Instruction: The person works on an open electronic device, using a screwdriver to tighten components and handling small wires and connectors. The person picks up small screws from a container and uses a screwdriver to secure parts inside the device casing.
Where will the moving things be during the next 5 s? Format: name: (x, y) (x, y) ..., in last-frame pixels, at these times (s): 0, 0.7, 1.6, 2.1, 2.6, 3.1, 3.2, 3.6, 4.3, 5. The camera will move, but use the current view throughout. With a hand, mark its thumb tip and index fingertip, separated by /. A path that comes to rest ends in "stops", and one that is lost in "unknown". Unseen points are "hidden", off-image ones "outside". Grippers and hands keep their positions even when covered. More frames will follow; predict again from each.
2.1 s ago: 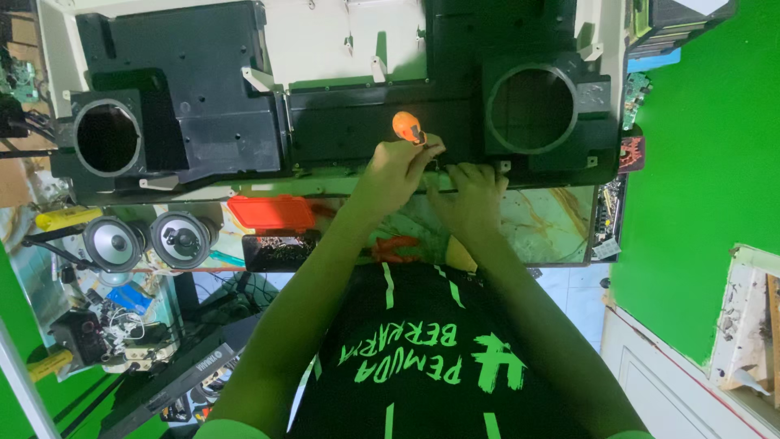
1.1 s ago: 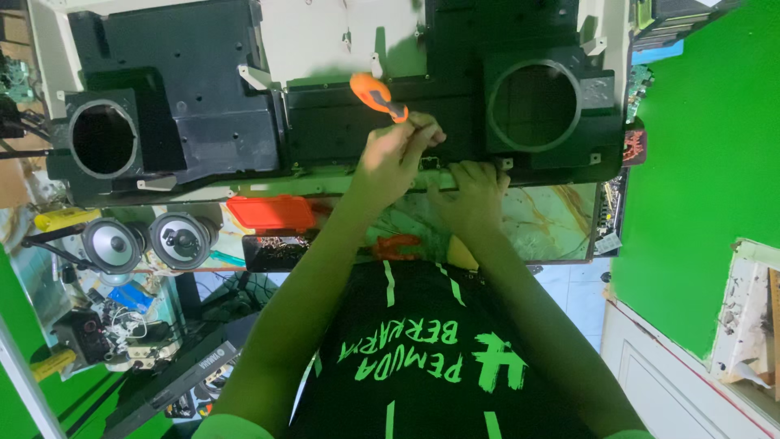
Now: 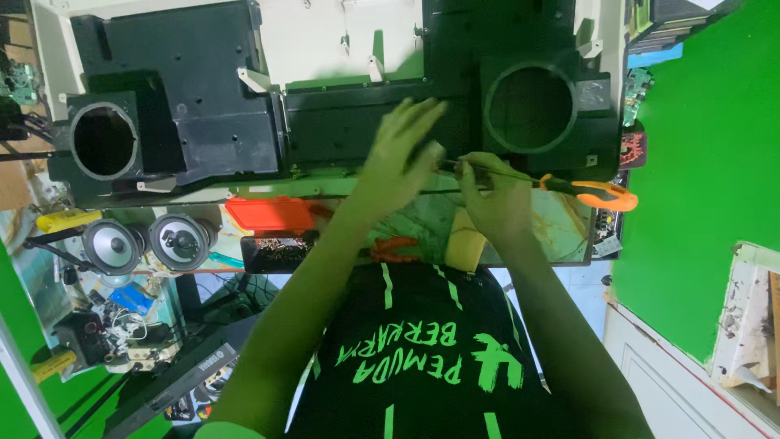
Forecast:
orange and black screwdriver: (544, 183) (519, 170) (543, 183) (554, 182) (551, 182) (544, 190) (542, 195) (537, 200) (543, 181) (545, 178)
left hand: (437, 148)/(439, 107) (403, 147)/(407, 125) (404, 154)/(411, 129) (424, 162)/(424, 138) (431, 174)/(432, 154) (430, 174)/(434, 156) (430, 173)/(433, 156) (431, 174)/(433, 156) (431, 174)/(434, 159) (431, 176)/(435, 162)

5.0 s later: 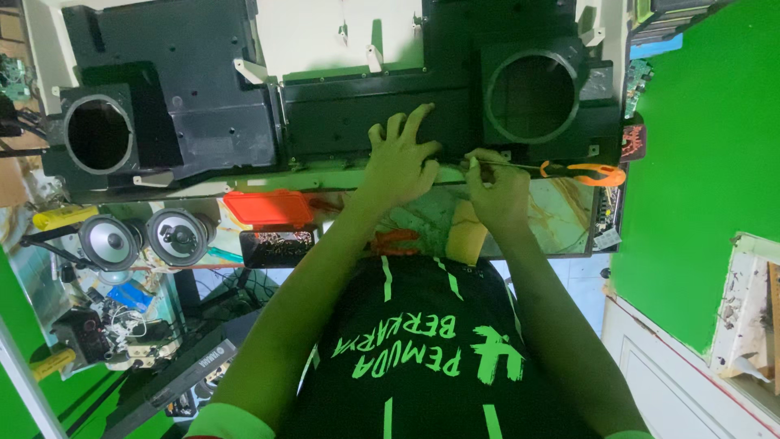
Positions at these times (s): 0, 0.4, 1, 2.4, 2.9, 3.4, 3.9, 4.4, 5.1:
orange and black screwdriver: (546, 169) (542, 173) (543, 169) (534, 157) (532, 157) (504, 145) (490, 154) (482, 165) (473, 173)
left hand: (432, 169)/(435, 155) (431, 169)/(434, 153) (433, 170)/(438, 160) (437, 183)/(434, 144) (437, 185)/(432, 144) (430, 164)/(438, 132) (486, 177)/(493, 141) (467, 176)/(478, 153) (453, 183)/(455, 159)
right hand: (471, 164)/(470, 158) (472, 163)/(471, 156) (470, 162)/(471, 156) (468, 159)/(470, 155) (467, 161)/(467, 153) (461, 161)/(458, 154) (454, 180)/(456, 169) (505, 175)/(490, 147) (483, 195)/(478, 155)

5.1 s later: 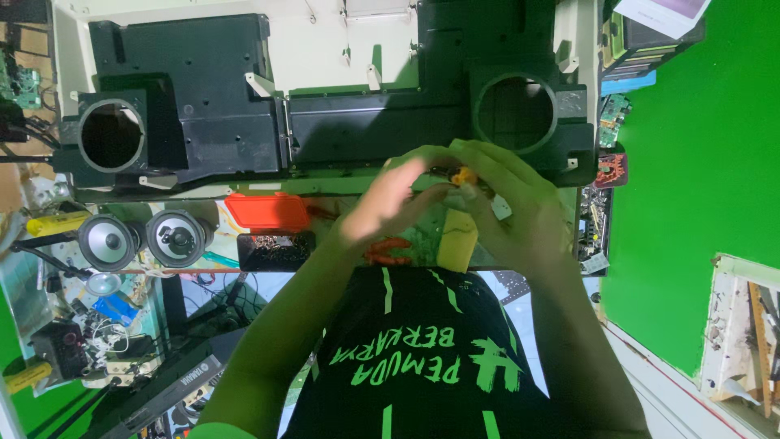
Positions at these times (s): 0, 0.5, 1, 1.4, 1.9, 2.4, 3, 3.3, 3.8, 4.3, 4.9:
orange and black screwdriver: (462, 177) (458, 179) (456, 182) (450, 196) (461, 190) (456, 191) (465, 184) (463, 174) (451, 177) stops
left hand: (444, 189)/(446, 169) (453, 189)/(457, 160) (454, 198)/(457, 165) (454, 202)/(456, 171) (452, 197)/(450, 180) (444, 191)/(458, 170) (453, 193)/(464, 176) (459, 192)/(466, 165) (447, 186)/(459, 163) (453, 188)/(462, 169) (450, 182)/(456, 160)
right hand: (470, 191)/(466, 155) (468, 190)/(460, 160) (450, 199)/(456, 171) (447, 208)/(446, 184) (456, 209)/(464, 178) (465, 197)/(449, 161) (477, 194)/(458, 166) (465, 184)/(459, 155) (457, 181)/(449, 158) (456, 182)/(428, 163) (454, 175)/(444, 161)

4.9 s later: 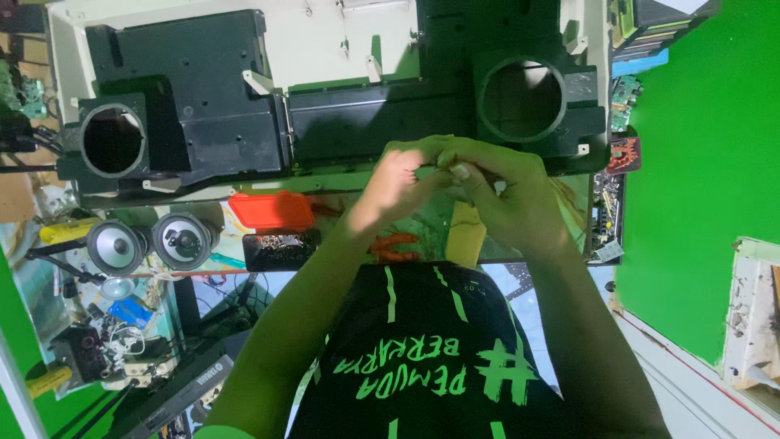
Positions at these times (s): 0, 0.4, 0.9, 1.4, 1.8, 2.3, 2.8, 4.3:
orange and black screwdriver: (448, 168) (452, 160) (462, 167) (458, 166) (461, 163) (465, 159) (464, 163) (343, 173)
left hand: (453, 175)/(459, 152) (460, 174)/(465, 153) (457, 178)/(465, 160) (459, 173)/(470, 147) (457, 170)/(467, 157) (456, 170)/(453, 165) (456, 172)/(461, 162) (364, 169)/(367, 158)
right hand: (457, 168)/(446, 153) (463, 160)/(454, 145) (468, 172)/(458, 144) (467, 167)/(453, 146) (453, 163)/(452, 148) (472, 167)/(450, 141) (461, 171)/(450, 151) (449, 191)/(448, 180)

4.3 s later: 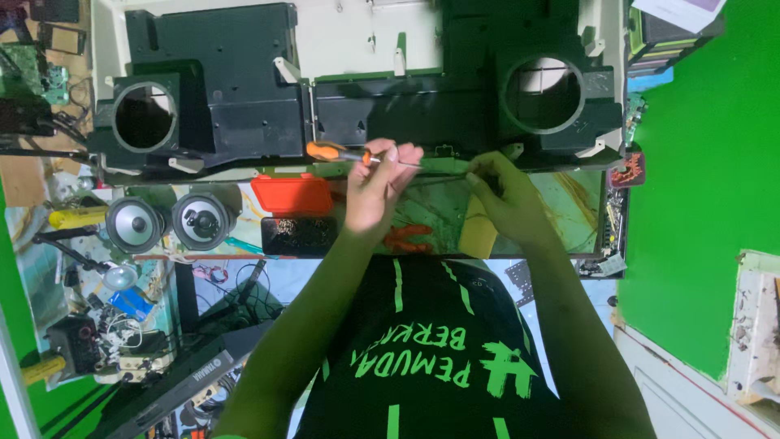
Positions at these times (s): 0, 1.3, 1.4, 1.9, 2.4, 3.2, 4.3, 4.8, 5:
orange and black screwdriver: (369, 159) (257, 229) (271, 231) (289, 216) (298, 213) (306, 208) stops
left hand: (391, 156)/(393, 146) (260, 258)/(260, 260) (267, 251)/(263, 254) (282, 240)/(285, 220) (290, 234)/(291, 213) (299, 230)/(296, 208) (292, 231)/(292, 217) stops
right hand: (469, 181)/(469, 171) (310, 271)/(314, 270) (316, 265)/(319, 261) (316, 231)/(317, 229) (308, 214)/(322, 211) (325, 213)/(331, 208) (322, 219)/(319, 211) (278, 218)/(276, 194) (309, 232)/(311, 224)

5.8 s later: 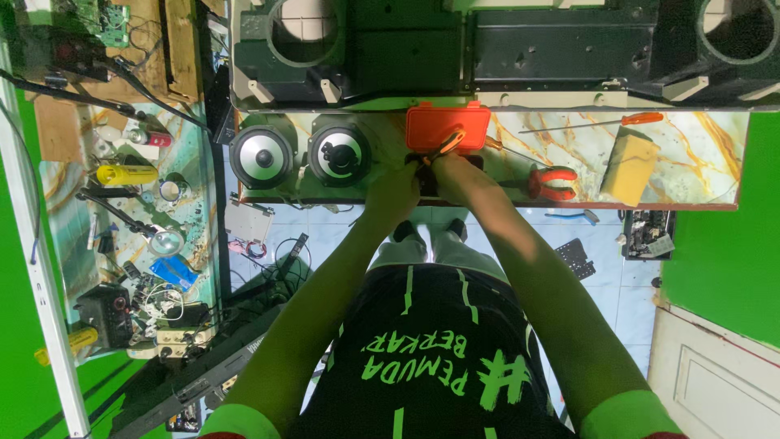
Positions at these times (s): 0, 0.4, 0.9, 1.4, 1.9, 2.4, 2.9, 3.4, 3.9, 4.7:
orange and black screwdriver: (429, 159) (433, 162) (433, 164) (423, 161) (456, 152) (563, 137) (630, 142) (665, 113) (655, 98) (694, 79)
left hand: (416, 181)/(416, 167) (418, 182)/(418, 165) (426, 178)/(419, 165) (413, 174)/(413, 166) (462, 179)/(458, 176) (575, 173)/(576, 166) (634, 169)/(632, 174) (669, 132)/(658, 137) (657, 116)/(648, 124) (672, 90)/(670, 95)
right hand: (440, 175)/(432, 169) (450, 182)/(441, 179) (448, 182)/(443, 171) (452, 180)/(443, 170) (472, 178)/(474, 162) (587, 178)/(585, 160) (666, 175)/(661, 163) (693, 136)/(686, 124) (673, 119)/(664, 112) (706, 85)/(693, 82)

